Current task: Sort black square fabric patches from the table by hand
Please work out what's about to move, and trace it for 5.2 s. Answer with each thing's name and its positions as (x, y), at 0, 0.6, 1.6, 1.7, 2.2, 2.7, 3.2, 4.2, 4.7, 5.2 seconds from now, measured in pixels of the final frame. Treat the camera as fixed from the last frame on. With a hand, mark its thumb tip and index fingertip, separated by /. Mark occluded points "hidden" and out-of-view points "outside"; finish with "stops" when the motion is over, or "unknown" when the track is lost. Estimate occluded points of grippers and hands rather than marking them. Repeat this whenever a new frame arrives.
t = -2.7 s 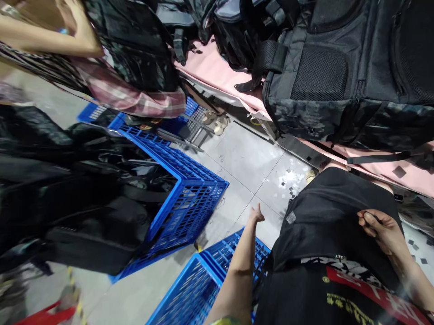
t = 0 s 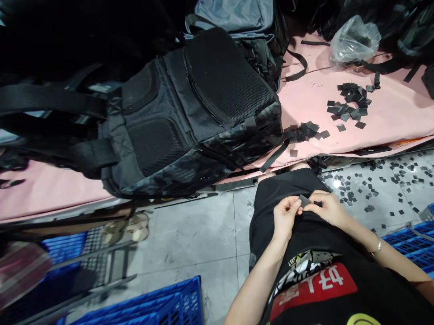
small stack of black square fabric patches: (304, 201) (309, 211) (303, 203) (304, 202) (305, 204) (303, 209) (305, 205) (301, 201) (301, 201) (298, 196)
left hand: (301, 201)/(301, 200) (309, 212)/(309, 207) (303, 209)/(302, 208) (300, 208)/(301, 208) (303, 208)/(303, 202) (309, 212)/(303, 220) (298, 205)/(292, 218) (299, 206)/(299, 198) (296, 207)/(297, 199) (293, 208)/(296, 201)
right hand: (304, 205)/(309, 211) (307, 212)/(310, 216) (305, 203)/(308, 206) (305, 199)/(306, 199) (303, 200)/(306, 204) (300, 203)/(312, 213) (299, 215)/(296, 205) (300, 203)/(313, 211) stops

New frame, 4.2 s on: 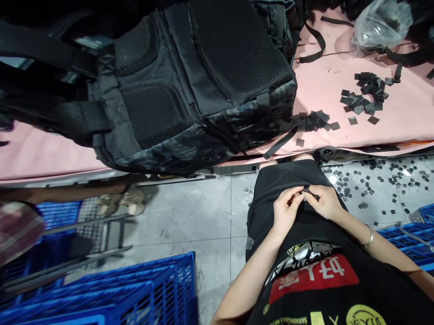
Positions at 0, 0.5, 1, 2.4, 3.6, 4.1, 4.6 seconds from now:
small stack of black square fabric patches: (304, 191) (304, 192) (303, 186) (328, 142) (305, 146) (302, 143) (295, 155)
left hand: (302, 196)/(303, 189) (299, 196)/(300, 189) (296, 197)/(301, 191) (318, 150)/(325, 147) (305, 147)/(295, 155) (296, 143)/(288, 152) (296, 146)/(296, 156)
right hand: (304, 194)/(316, 203) (304, 191)/(314, 200) (303, 191)/(314, 202) (349, 143)/(345, 156) (313, 146)/(311, 150) (306, 141)/(307, 148) (320, 123)/(314, 130)

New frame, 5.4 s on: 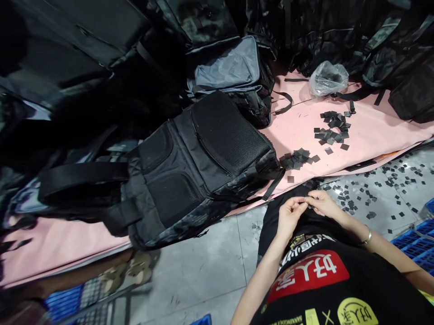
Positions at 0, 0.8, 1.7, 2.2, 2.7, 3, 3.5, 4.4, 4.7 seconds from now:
small stack of black square fabric patches: (306, 201) (304, 203) (297, 202) (300, 203) (302, 208) (297, 207) (298, 203) stops
left hand: (306, 203)/(305, 201) (303, 205)/(304, 206) (297, 203)/(292, 214) (305, 206)/(299, 205) (300, 208)/(298, 221) (292, 202)/(295, 215) (300, 205)/(300, 206) (298, 206)/(298, 214) (300, 208)/(300, 213)
right hand: (303, 198)/(313, 205) (306, 205)/(312, 211) (301, 205)/(299, 208) (303, 200)/(314, 210) (301, 199)/(309, 213) (299, 210)/(295, 204) (302, 202)/(307, 208) (302, 203)/(297, 201) (303, 203)/(299, 201)

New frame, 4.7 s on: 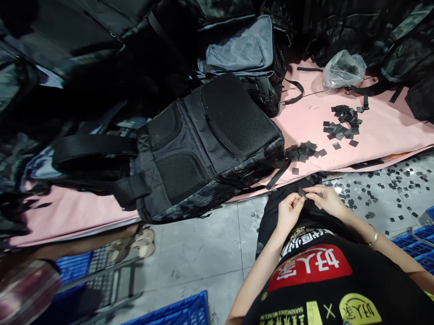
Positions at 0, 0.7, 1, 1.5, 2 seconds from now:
right hand: (307, 194)/(302, 192) (305, 197)/(306, 204) (306, 198)/(310, 208) (306, 199)/(305, 205) (306, 195)/(304, 195)

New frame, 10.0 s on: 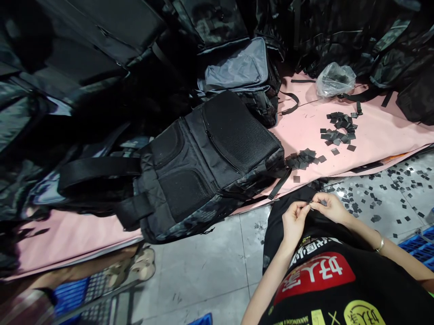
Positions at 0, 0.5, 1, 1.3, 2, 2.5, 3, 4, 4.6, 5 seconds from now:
left hand: (308, 207)/(308, 208) (315, 213)/(313, 211) (311, 215)/(311, 217) (308, 214)/(309, 218) (309, 212)/(309, 216) (311, 212)/(311, 217) (309, 217)/(309, 220) (312, 209)/(311, 211) (309, 213)/(307, 217) (307, 211)/(308, 215)
right hand: (311, 204)/(315, 209) (312, 210)/(319, 213) (311, 211)/(317, 215) (315, 211)/(316, 214) (316, 208)/(318, 213) (317, 211)/(318, 214) (318, 212)/(319, 217) (316, 207)/(318, 210) (317, 213)/(317, 218) (314, 208)/(314, 212)

